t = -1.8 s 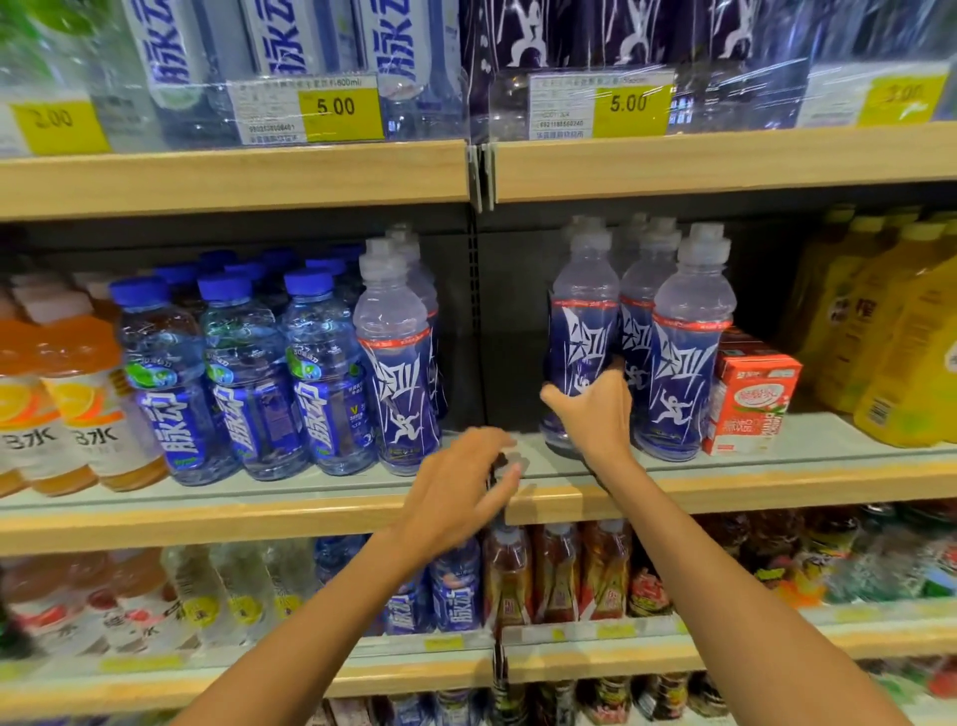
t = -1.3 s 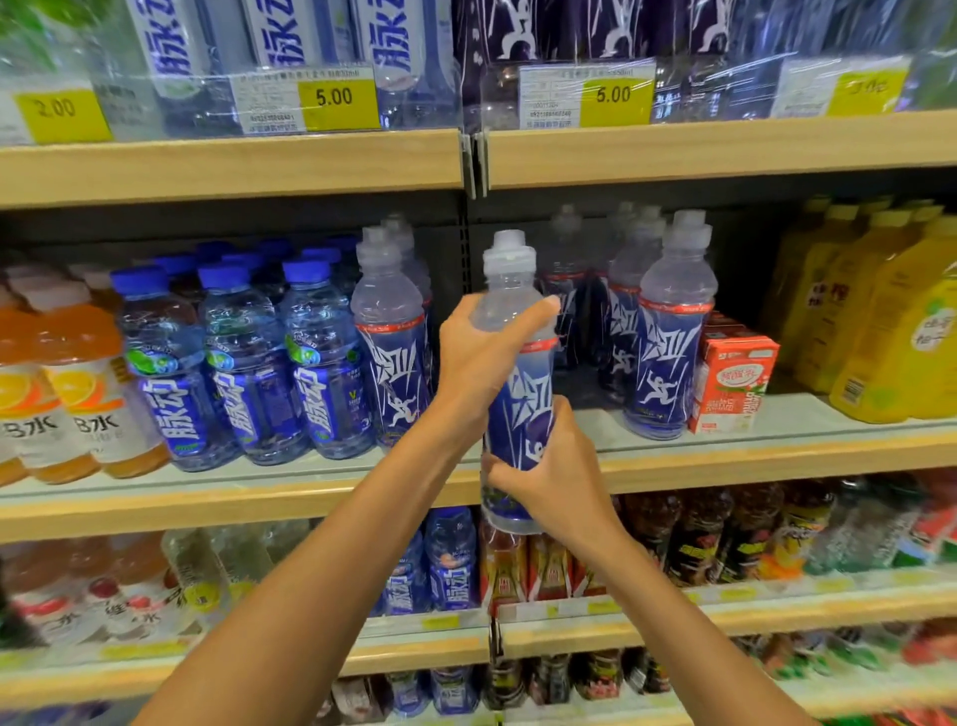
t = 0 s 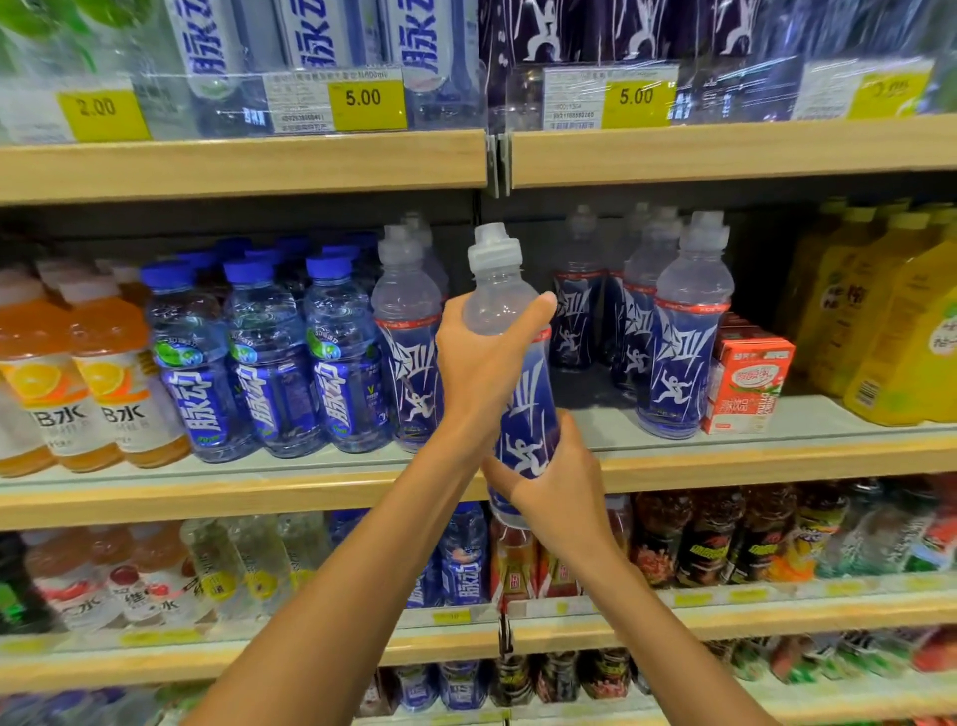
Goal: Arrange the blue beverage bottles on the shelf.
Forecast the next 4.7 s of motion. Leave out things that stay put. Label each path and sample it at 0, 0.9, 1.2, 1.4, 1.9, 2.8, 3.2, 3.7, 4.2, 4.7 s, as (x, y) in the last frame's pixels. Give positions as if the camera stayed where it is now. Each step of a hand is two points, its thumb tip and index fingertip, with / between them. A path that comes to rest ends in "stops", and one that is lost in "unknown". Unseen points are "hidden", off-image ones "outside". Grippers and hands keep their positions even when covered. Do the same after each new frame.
blue sports drink bottle with white cap: (511, 380) (530, 371) (535, 377) (534, 380) (530, 370) (481, 325) (465, 314) (486, 297) stops
left hand: (546, 298)/(500, 289) (485, 292)/(507, 312) (536, 282)/(512, 289) (527, 291)/(512, 292) (514, 291)/(539, 294) (482, 479)/(484, 456) (483, 481)/(487, 455) (504, 482)/(499, 452) (564, 479)/(552, 437) (567, 482)/(551, 439)
right hand: (475, 454)/(518, 411) (497, 462)/(505, 431) (489, 458)/(534, 423) (480, 471)/(524, 430) (500, 473)/(492, 435) (475, 401)/(499, 368) (453, 378)/(486, 343) (505, 366)/(527, 353) (539, 347)/(594, 322) (542, 346)/(592, 324)

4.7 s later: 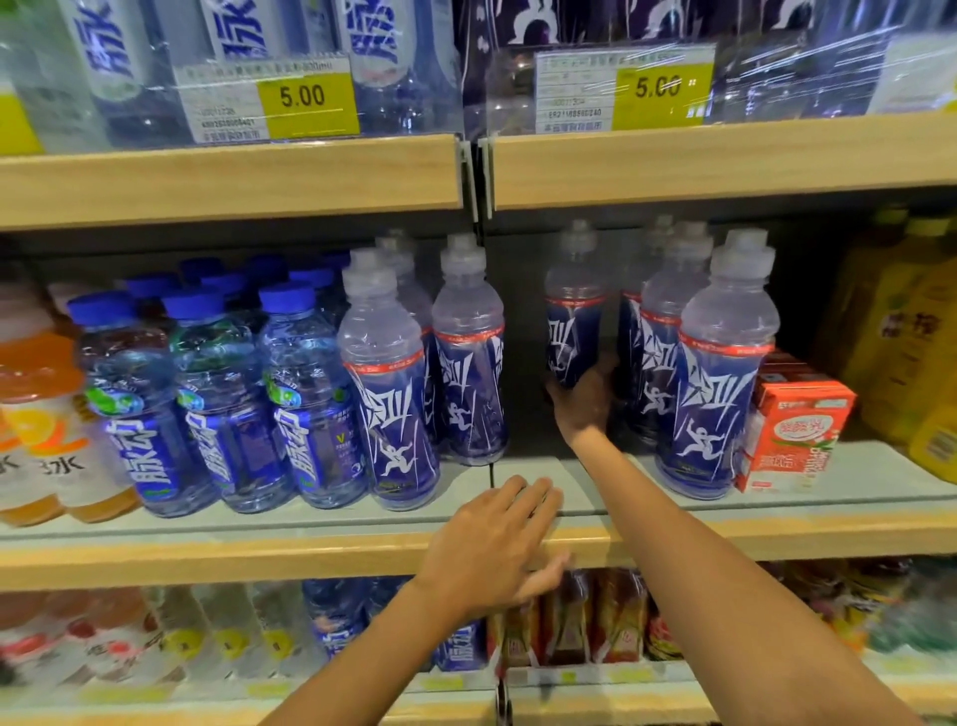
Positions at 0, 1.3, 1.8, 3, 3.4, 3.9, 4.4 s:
blue sports drink bottle with white cap: (576, 317) (512, 461) (488, 511) (495, 477) (496, 506) (508, 467) (504, 488)
left hand: (571, 553)/(554, 494) (541, 346)/(520, 347) (457, 357)/(539, 342) (510, 362)/(541, 357) (474, 371)/(546, 352) (542, 382)/(498, 347) (486, 357)/(509, 355)
right hand: (547, 376)/(605, 350) (468, 542)/(508, 473) (484, 595)/(412, 574) (550, 539)/(479, 520) (489, 585)/(460, 547) (474, 547)/(517, 502) (532, 553)/(476, 537)

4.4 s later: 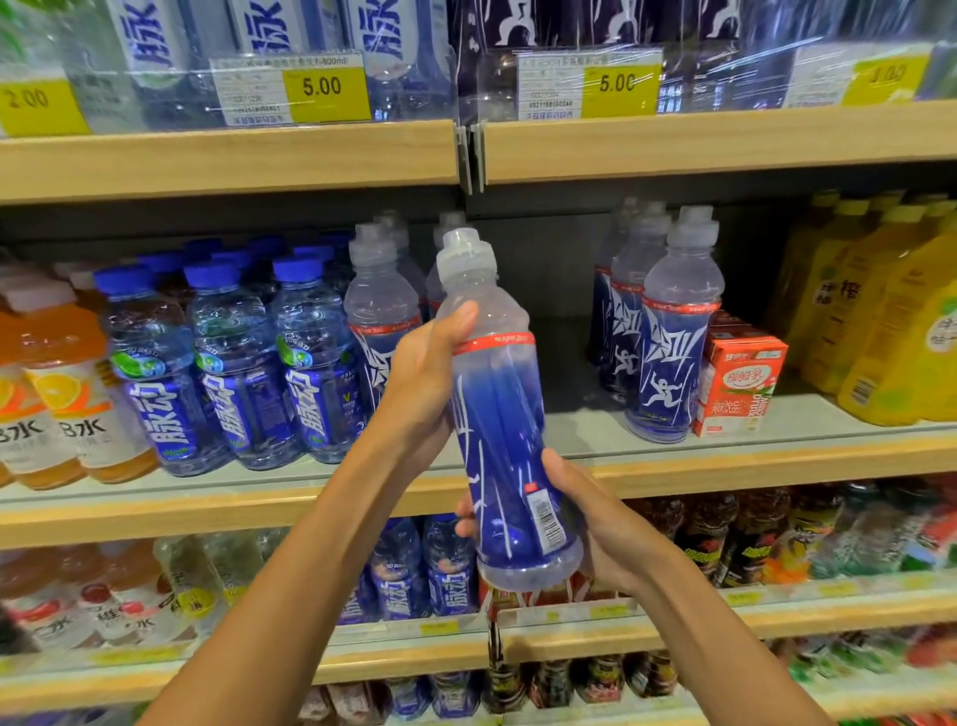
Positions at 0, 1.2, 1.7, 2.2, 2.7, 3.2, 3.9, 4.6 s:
blue sports drink bottle with white cap: (498, 412) (470, 350) (460, 341) stops
blue sports drink bottle with white cap: (676, 329) (676, 329) (676, 329) (676, 329) (676, 323) (660, 327) (627, 352) (604, 404)
left hand: (480, 307)/(498, 313) (429, 484)/(432, 466) (429, 497)/(435, 470) (444, 488)/(448, 466) (585, 475)/(576, 445) (585, 474)/(571, 454) (600, 310)/(604, 308) (619, 307)/(626, 294)
right hand: (522, 460)/(473, 468) (448, 407)/(486, 377) (438, 395)/(482, 375) (504, 406)/(533, 381) (650, 381)/(704, 353) (623, 381)/(686, 357) (587, 411)/(625, 366) (661, 465)/(564, 461)

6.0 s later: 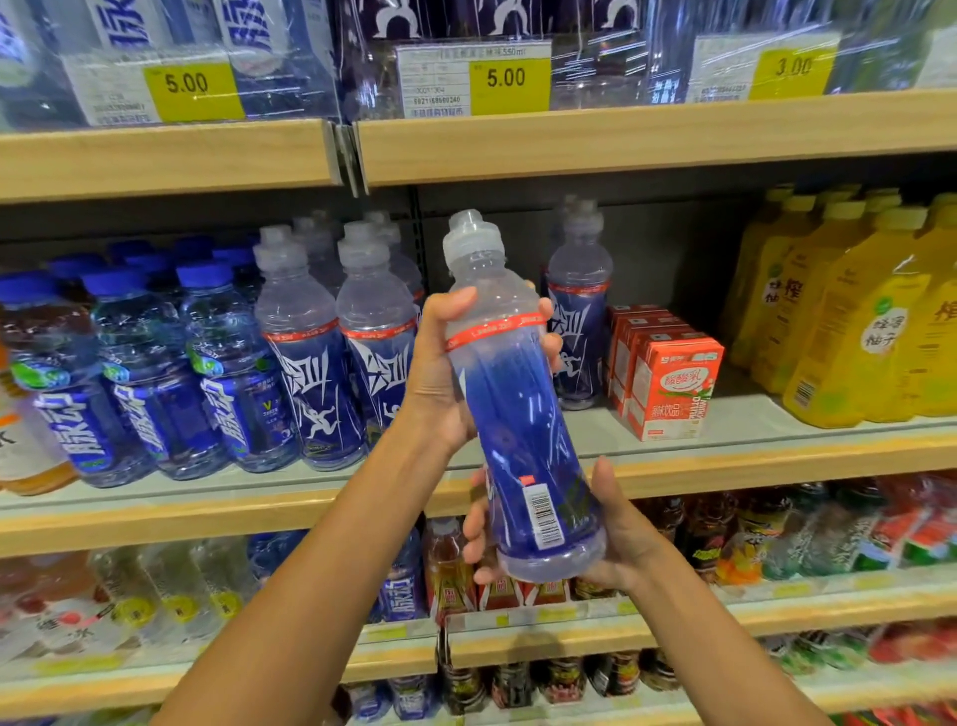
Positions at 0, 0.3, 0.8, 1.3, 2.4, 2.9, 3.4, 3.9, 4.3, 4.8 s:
blue sports drink bottle with white cap: (514, 401) (510, 419) (543, 385) (522, 400) (537, 350) (469, 331) (459, 322) stops
blue sports drink bottle with white cap: (579, 307) (579, 307) (579, 307) (579, 307) (579, 307) (579, 307) (579, 307) (577, 309) (573, 310) (572, 337)
left hand: (495, 298)/(549, 297) (482, 312)/(553, 308) (513, 300)/(523, 309) (540, 308)/(528, 314) (473, 475)/(468, 459) (472, 492)/(466, 465) (474, 490)/(468, 466) (517, 485)/(508, 458) (518, 484)/(509, 457) (480, 381)/(491, 379)
right hand: (548, 465)/(454, 486) (526, 471)/(457, 492) (520, 458)/(530, 423) (540, 474)/(532, 434) (503, 409)/(525, 371) (443, 383)/(471, 353) (472, 371)/(501, 357) (547, 362)/(588, 347) (542, 355)/(592, 336) (542, 367)/(579, 338)

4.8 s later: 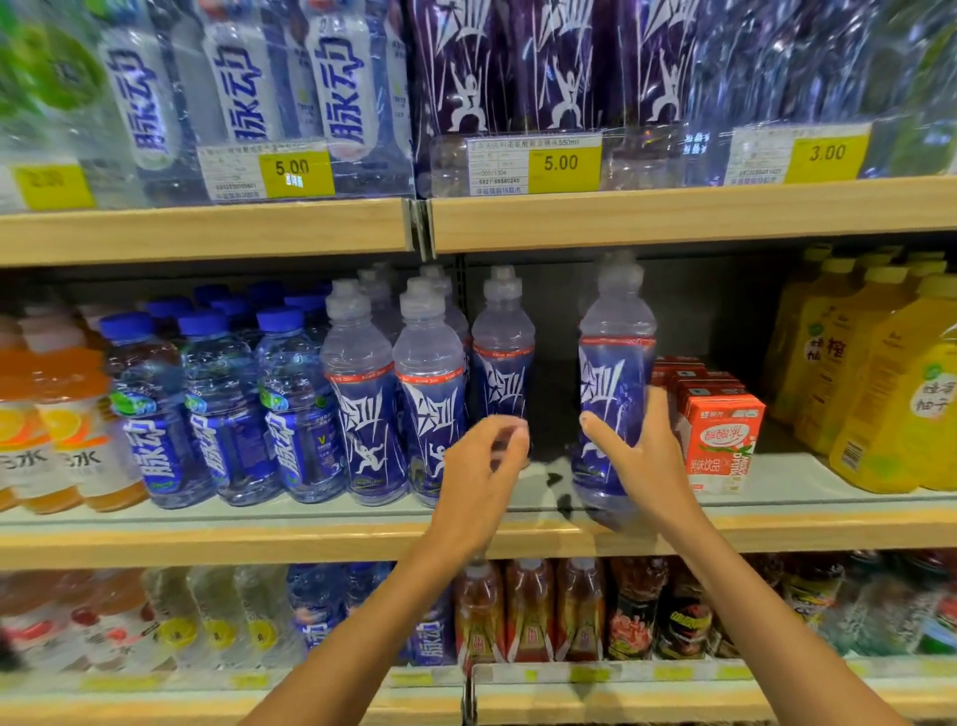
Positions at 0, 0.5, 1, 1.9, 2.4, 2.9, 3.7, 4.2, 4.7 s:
blue sports drink bottle with white cap: (613, 389) (519, 448) (501, 476) (527, 450) (527, 474) (547, 437) (512, 461) (490, 435) (469, 419)
left hand: (523, 427)/(533, 425) (565, 357)/(527, 346) (492, 356)/(549, 354) (549, 362)/(540, 360) (510, 354)/(564, 354) (581, 340)/(549, 339) (489, 345)/(546, 344) (403, 449)/(418, 446) (360, 535)/(367, 514)
right hand: (582, 416)/(619, 389) (486, 502)/(522, 446) (499, 540)/(452, 530) (534, 519)/(522, 473) (532, 524)/(486, 520) (522, 506)/(548, 459) (507, 505)/(480, 501) (452, 496)/(471, 458) (424, 474)/(462, 441)

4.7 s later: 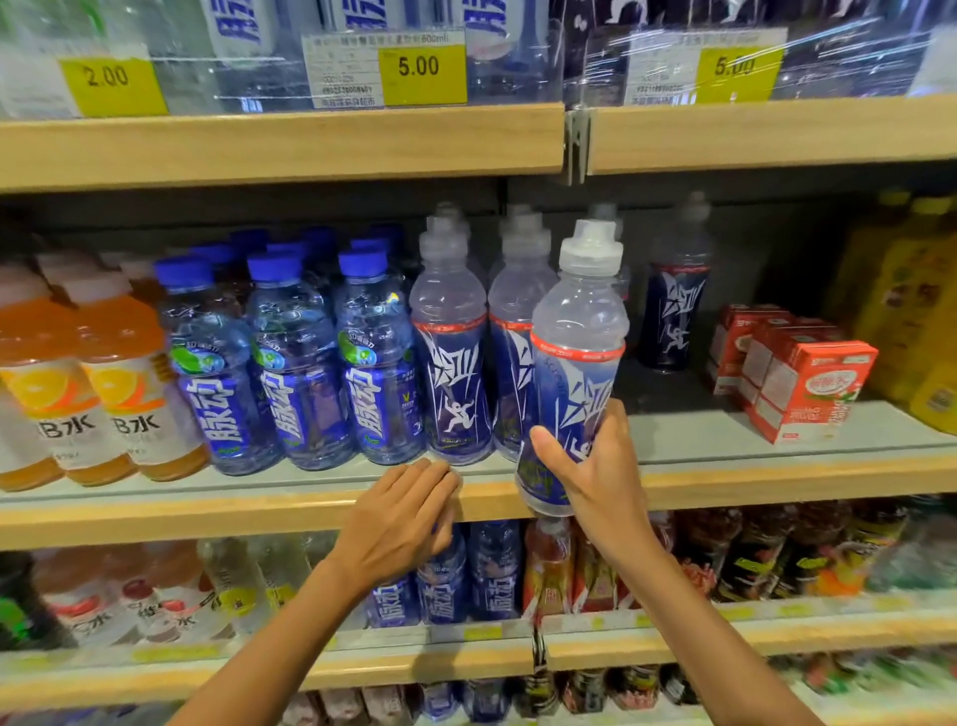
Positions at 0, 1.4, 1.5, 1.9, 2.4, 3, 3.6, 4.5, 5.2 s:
blue sports drink bottle with white cap: (570, 371) (602, 311) stops
blue sports drink bottle with white cap: (677, 284) (677, 284) (677, 284) (677, 284) (669, 287) (720, 334) (752, 433) (769, 398) (765, 419)
left hand: (452, 496)/(451, 474) (488, 499)/(490, 474) (538, 498)/(536, 477) (667, 480)/(646, 444) (669, 482)/(642, 452) (671, 471)/(636, 456) (762, 345)/(724, 335) (704, 311)/(696, 332) (797, 333)/(749, 316)
right hand: (532, 430)/(565, 395) (562, 404)/(596, 370) (634, 397)/(657, 371) (655, 362)/(684, 345) (638, 343)/(677, 326) (672, 384)/(703, 363) (717, 530)/(711, 459) (747, 482)/(701, 445) (824, 463)/(691, 464)

